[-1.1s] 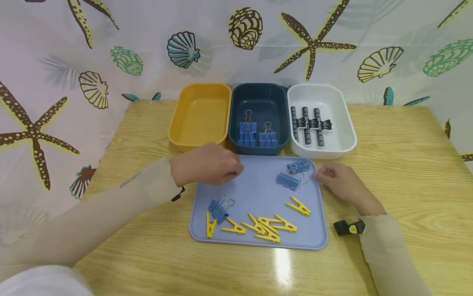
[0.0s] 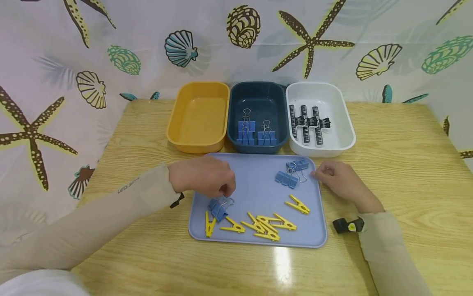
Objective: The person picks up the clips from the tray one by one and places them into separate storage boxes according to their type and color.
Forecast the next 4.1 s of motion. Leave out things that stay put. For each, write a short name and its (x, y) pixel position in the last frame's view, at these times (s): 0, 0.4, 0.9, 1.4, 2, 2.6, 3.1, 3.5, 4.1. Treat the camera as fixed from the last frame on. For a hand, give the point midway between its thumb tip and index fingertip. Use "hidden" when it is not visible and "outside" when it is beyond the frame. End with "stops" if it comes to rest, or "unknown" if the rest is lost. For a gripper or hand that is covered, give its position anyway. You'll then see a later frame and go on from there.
blue binder clip: (218, 209) (219, 208) (228, 196) (237, 186) stops
left hand: (225, 192) (226, 193) (235, 182) (243, 173) (245, 175) (240, 175) stops

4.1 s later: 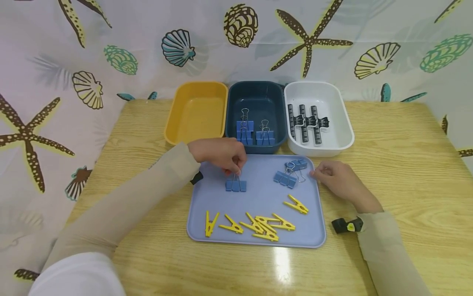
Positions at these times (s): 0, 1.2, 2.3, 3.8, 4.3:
blue binder clip: (236, 185) (241, 182) (243, 181) (245, 174) (247, 168)
left hand: (239, 173) (243, 172) (246, 172) (248, 167) (250, 162)

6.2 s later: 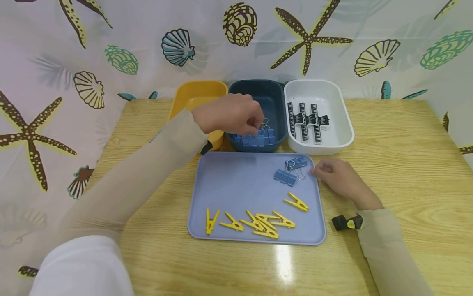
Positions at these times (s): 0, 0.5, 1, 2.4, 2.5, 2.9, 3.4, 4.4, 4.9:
blue binder clip: (253, 141) (254, 136) (258, 129) (266, 113) (266, 113) (265, 111) (265, 110) (265, 118) (265, 123)
left hand: (256, 135) (259, 129) (261, 122) (267, 105) (267, 105) (266, 103) (267, 103) (266, 108) (266, 112)

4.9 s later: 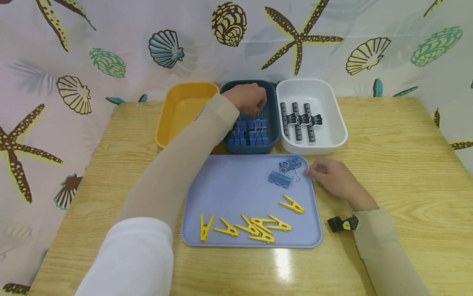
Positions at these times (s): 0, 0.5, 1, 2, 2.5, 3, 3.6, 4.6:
left hand: (258, 113) (259, 116) (260, 115) (259, 114) (257, 115) (258, 117) (257, 119) (259, 126)

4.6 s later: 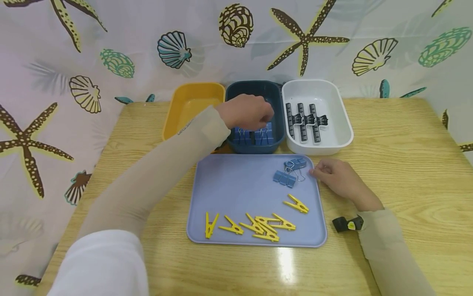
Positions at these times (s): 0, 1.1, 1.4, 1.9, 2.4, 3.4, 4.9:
blue binder clip: (285, 178) (285, 178) (285, 178) (285, 178) (285, 178) (285, 179) (271, 179)
left hand: (264, 126) (271, 136) (276, 139) (284, 149) (287, 157) (290, 170) (277, 166)

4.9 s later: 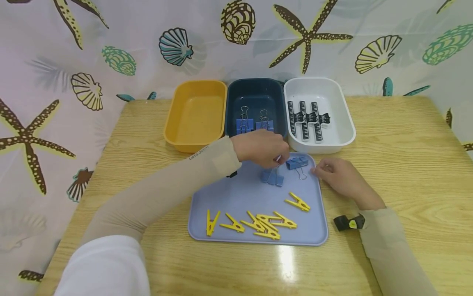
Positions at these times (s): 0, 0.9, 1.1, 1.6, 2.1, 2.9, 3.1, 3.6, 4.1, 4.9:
blue binder clip: (273, 178) (272, 178) (273, 178) (271, 175) (270, 173) (270, 165) (271, 165) (270, 161) (271, 154) (274, 146)
left hand: (279, 165) (279, 165) (279, 164) (277, 161) (277, 158) (278, 152) (279, 151) (279, 148) (280, 143) (280, 135)

